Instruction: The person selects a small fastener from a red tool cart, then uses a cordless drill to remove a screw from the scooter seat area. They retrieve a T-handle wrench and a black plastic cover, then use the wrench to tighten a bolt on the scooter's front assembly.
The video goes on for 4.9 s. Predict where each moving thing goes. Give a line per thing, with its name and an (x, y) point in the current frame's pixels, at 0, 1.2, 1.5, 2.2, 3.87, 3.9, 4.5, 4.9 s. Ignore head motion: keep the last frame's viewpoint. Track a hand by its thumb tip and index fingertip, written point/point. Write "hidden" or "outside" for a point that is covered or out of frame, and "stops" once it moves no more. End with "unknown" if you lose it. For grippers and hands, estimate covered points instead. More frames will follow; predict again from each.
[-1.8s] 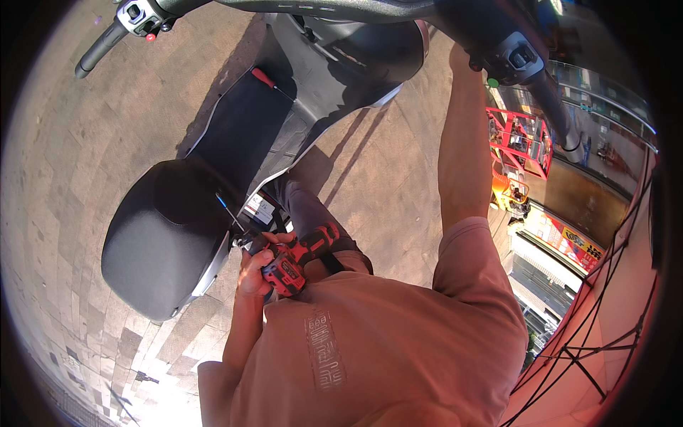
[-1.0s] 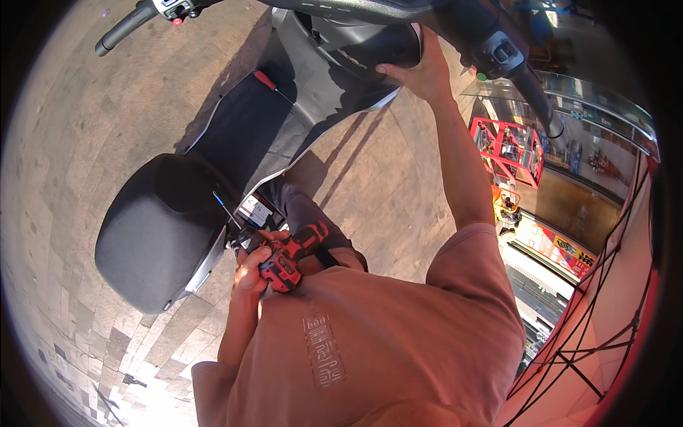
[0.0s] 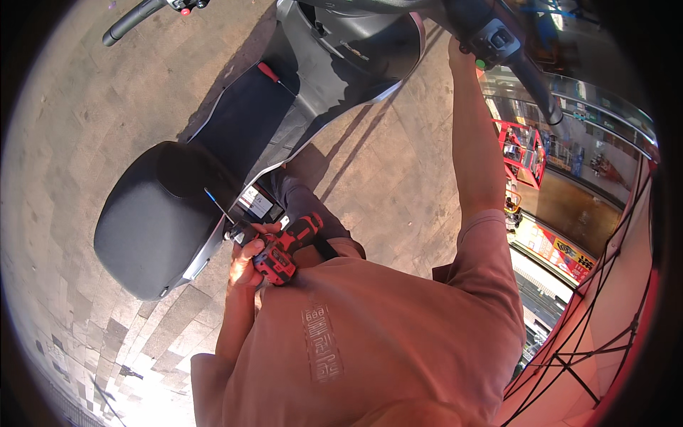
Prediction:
red and black cordless drill: (276, 252) (295, 205) (354, 190) (357, 198) (470, 119) (472, 114) (484, 77) (495, 73)
left hand: (259, 242)/(264, 232) (247, 239)/(232, 215) (201, 275)/(204, 274) (206, 262)/(208, 260) (423, 152)/(419, 156) (427, 151)/(423, 154) (436, 97)/(432, 102) (440, 2)/(434, 5)
right hand: (442, 14)/(434, 9) (305, 228)/(300, 205) (348, 209)/(354, 204) (355, 210)/(361, 203) (468, 129)/(468, 131) (471, 122)/(470, 125) (485, 85)/(484, 86) (493, 75)/(492, 77)

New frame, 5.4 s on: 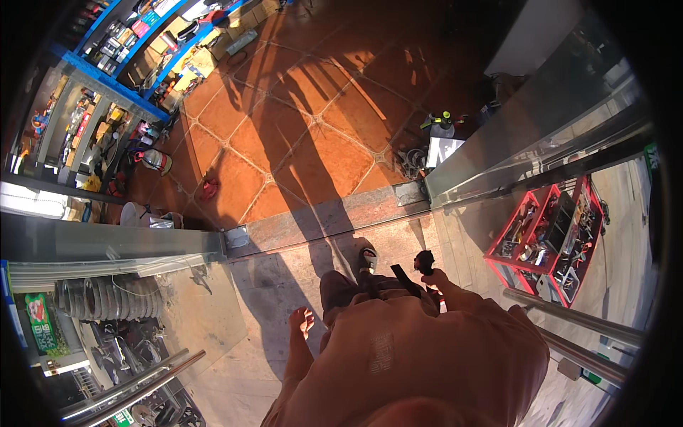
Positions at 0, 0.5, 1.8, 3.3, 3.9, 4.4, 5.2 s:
red and black cordless drill: (426, 266) (425, 141) (593, 66) hidden hidden hidden hidden
left hand: (305, 309)/(307, 310) (275, 154)/(275, 156) (373, 16)/(372, 20) (349, 13)/(346, 18) (291, 30)/(292, 35) (249, 17)/(251, 20) (232, 14)/(234, 16)
right hand: (423, 277)/(426, 278) (420, 142)/(422, 152) (587, 67)/(597, 72) (390, 4)/(389, 6) (372, 16)/(373, 19) outside outside

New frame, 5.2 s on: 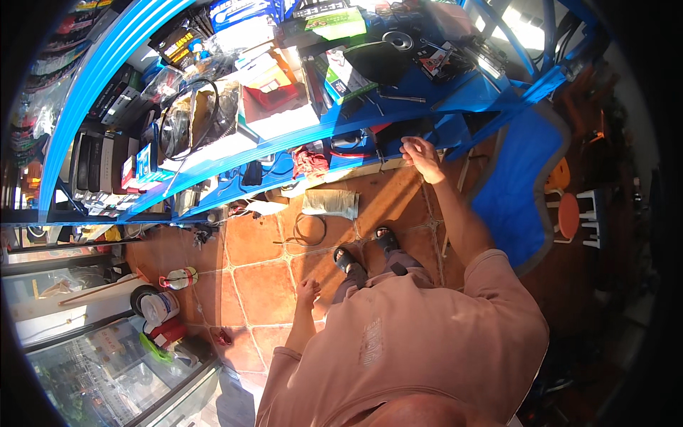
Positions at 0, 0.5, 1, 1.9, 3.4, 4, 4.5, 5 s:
glossy black plastic cover: (378, 62) (372, 64) (382, 74) (412, 173) (376, 221) (311, 382) outside outside
metal T-handle wrench: hidden hidden hidden hidden (481, 95) (292, 318) (237, 414) outside
left hand: (314, 278)/(316, 279) (322, 276)/(324, 277) (316, 214)/(312, 206) (392, 178)/(386, 162) (362, 242)/(353, 228) (314, 391)/(305, 384) outside outside
right hand: (405, 143)/(402, 141) (397, 61)/(398, 64) (420, 71)/(417, 68) (431, 123)/(423, 128) (503, 79)/(503, 75) (293, 314)/(297, 304) (234, 411)/(235, 407) outside

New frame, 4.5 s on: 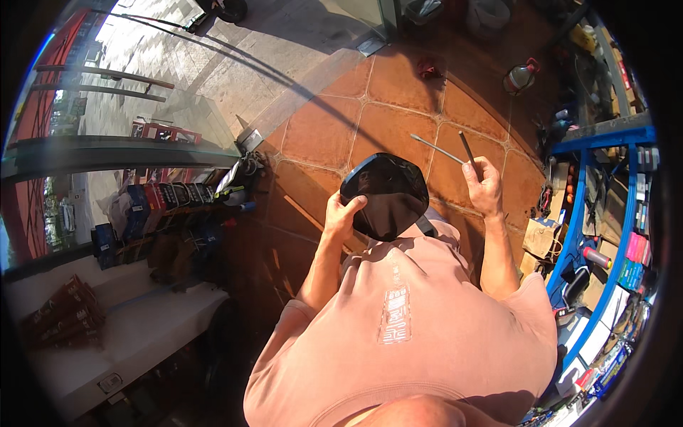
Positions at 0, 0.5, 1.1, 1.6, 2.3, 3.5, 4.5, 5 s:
glossy black plastic cover: (384, 195) (268, 72) (227, 5) outside outside outside outside outside
metal T-handle wrench: (446, 154) (294, 7) outside outside outside outside outside outside
left hand: (364, 198)/(363, 188) (254, 79)/(253, 79) (219, 10)/(218, 11) outside outside outside outside outside
right hand: (464, 165)/(468, 170) outside outside outside outside outside outside outside

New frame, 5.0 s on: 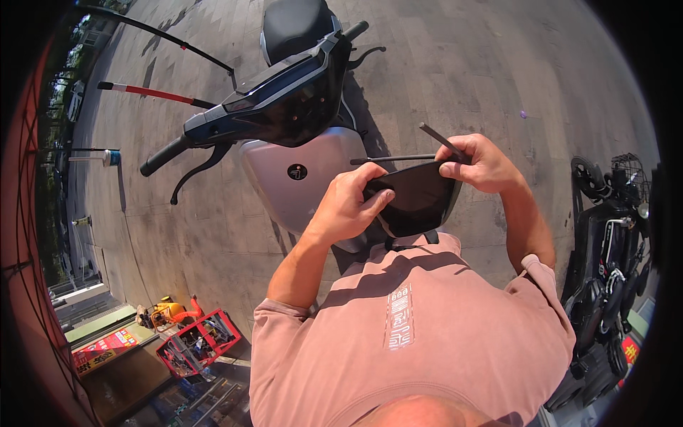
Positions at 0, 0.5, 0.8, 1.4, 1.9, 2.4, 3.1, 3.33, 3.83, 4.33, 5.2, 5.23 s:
glossy black plastic cover: (414, 200) (334, 114) (346, 113) (341, 108) (325, 88) (311, 86) (302, 85) (296, 87) (298, 93) stops
metal T-handle wrench: (411, 157) (472, 149) (459, 170) (446, 172) (450, 177) (443, 171) (418, 167) (411, 151) (410, 126) (406, 136) stops
left hand: (391, 196)/(384, 181) (311, 119)/(305, 117) (321, 115)/(316, 113) (319, 144)/(312, 128) (300, 146)/(299, 108) (293, 137)/(287, 105) (278, 118)/(276, 100) (274, 105)/(274, 95) (267, 84)/(267, 76) (260, 80)/(259, 71) (269, 75)/(269, 70) (269, 75)/(269, 69)
right hand: (443, 168)/(442, 167) (550, 201)/(535, 185) (525, 208)/(511, 198) (522, 214)/(510, 204) (515, 190)/(504, 189) (509, 179)/(497, 178) (510, 183)/(495, 181) (521, 167)/(480, 170) (452, 156)/(439, 132) (415, 151)/(413, 139) (408, 145)/(413, 134) (409, 145)/(413, 134)

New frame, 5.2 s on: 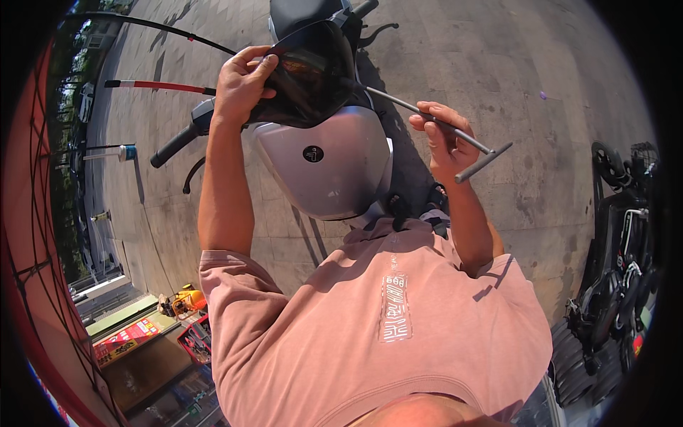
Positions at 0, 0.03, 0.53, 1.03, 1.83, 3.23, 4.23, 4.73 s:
glossy black plastic cover: (309, 74) (309, 74) (308, 76) (309, 76) (307, 73) (306, 68) (279, 76) (343, 63)
metal T-handle wrench: (425, 114) (421, 111) (424, 107) (427, 108) (410, 131) (460, 110) (472, 140) (464, 134)
left hand: (276, 56)/(276, 51) (276, 56)/(276, 51) (279, 55)/(278, 49) (278, 56)/(278, 53) (287, 52)/(286, 45) (307, 38)/(322, 26) (302, 112)/(277, 88) (336, 122)/(361, 105)
right hand: (428, 123)/(433, 111) (429, 123)/(433, 111) (432, 116)/(436, 104) (436, 114)/(439, 104) (440, 147)/(441, 137) (491, 140)/(486, 124) (484, 158)/(482, 141) (489, 169)/(486, 152)

